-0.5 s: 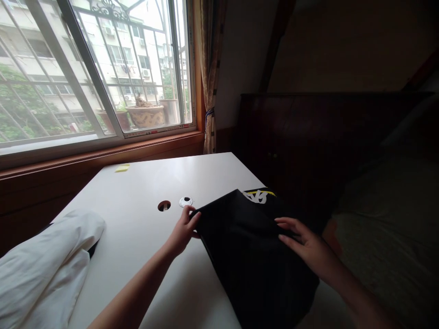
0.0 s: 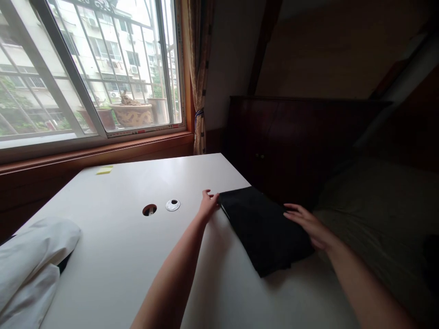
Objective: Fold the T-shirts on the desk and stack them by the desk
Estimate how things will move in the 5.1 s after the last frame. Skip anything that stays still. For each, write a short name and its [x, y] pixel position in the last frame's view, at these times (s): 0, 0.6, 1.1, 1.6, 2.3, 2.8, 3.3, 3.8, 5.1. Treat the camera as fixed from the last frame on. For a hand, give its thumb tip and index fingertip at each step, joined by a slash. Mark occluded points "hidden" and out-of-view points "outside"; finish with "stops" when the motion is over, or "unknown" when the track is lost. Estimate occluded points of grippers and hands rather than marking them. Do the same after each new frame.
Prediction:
left hand: [220, 191]/[213, 188] [224, 201]/[228, 197] [230, 194]/[233, 191] [226, 195]/[223, 189] [236, 219]/[234, 203] [260, 277]/[264, 251] [206, 308]/[220, 281] [199, 295]/[213, 276] [199, 295]/[214, 276]
right hand: [285, 213]/[285, 206] [289, 222]/[286, 214] [301, 219]/[299, 214] [296, 227]/[296, 223] [300, 233]/[300, 225] [261, 216]/[255, 205] [223, 212]/[222, 200] [219, 206]/[218, 196] [229, 199]/[220, 195]

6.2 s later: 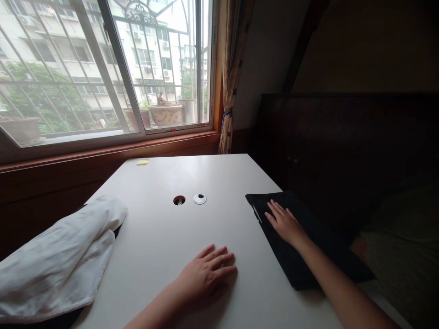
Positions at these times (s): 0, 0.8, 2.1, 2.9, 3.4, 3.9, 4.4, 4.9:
white T-shirt: [65, 256] [53, 263] [211, 267] [184, 275] [155, 247] [175, 250] [174, 250] [194, 263]
left hand: [229, 289]/[240, 272] [97, 235]/[89, 228] [175, 249]/[178, 233] [164, 246]/[165, 231] [81, 233]/[78, 232] [137, 232]/[118, 216] [155, 242]/[163, 229] [155, 240]/[158, 239]
right hand: [268, 213]/[268, 201] [270, 215]/[267, 207] [229, 220]/[219, 213] [169, 218]/[167, 216] [243, 178]/[252, 172] [224, 214]/[221, 210] [207, 276]/[196, 272] [280, 295]/[270, 294]

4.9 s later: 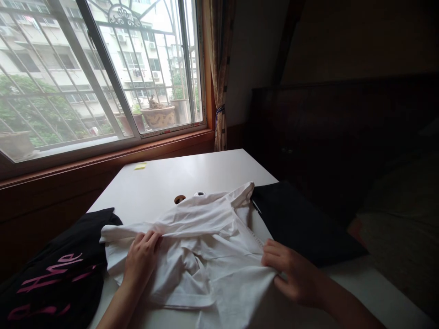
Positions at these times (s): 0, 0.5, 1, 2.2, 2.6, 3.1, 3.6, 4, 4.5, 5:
white T-shirt: [199, 256] [209, 278] [213, 272] [188, 261] [191, 254] [190, 254] [186, 255] [201, 256] [202, 250] [195, 240]
right hand: [281, 277]/[272, 277] [320, 253]/[312, 253] [274, 238]/[266, 239] [226, 180]/[224, 179] [215, 226]/[208, 218] [279, 240]/[279, 228] [271, 198]/[269, 192] [247, 174]/[242, 170] [231, 233]/[230, 222] [224, 212]/[222, 201]

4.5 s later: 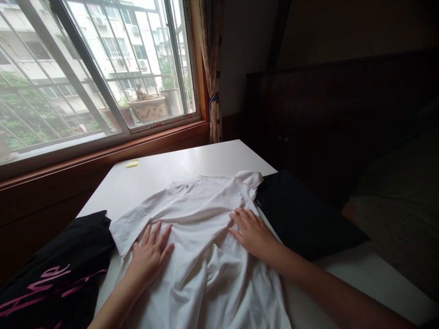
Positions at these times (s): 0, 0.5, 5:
white T-shirt: [202, 249] [194, 238] [196, 266]
left hand: [169, 243]/[170, 227] [163, 218]/[162, 207] [108, 325]/[117, 298]
right hand: [232, 230]/[230, 218] [223, 207]/[220, 196] [271, 223]/[271, 226]

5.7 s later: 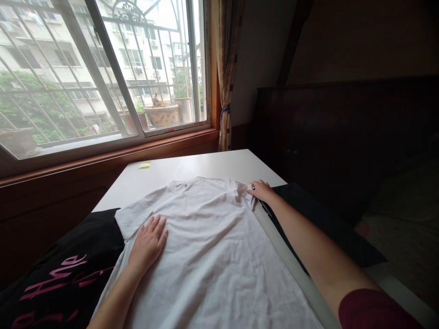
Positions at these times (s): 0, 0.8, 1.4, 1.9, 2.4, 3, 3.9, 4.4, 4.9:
white T-shirt: [204, 256] [203, 253] [203, 256] [211, 273] [222, 279] [223, 272] [215, 271] stops
left hand: [165, 232]/[165, 219] [173, 260]/[172, 240] [173, 268]/[173, 247] [177, 318]/[177, 285] [180, 315]/[183, 286] [183, 237]/[181, 222] [180, 225]/[176, 212] stops
right hand: [248, 190]/[251, 185] [277, 188]/[276, 188] [259, 262]/[256, 261] [297, 319]/[296, 317] [298, 257]/[293, 251] [294, 201]/[292, 202] [232, 213]/[228, 203] [222, 220]/[220, 208] [222, 219]/[220, 208]

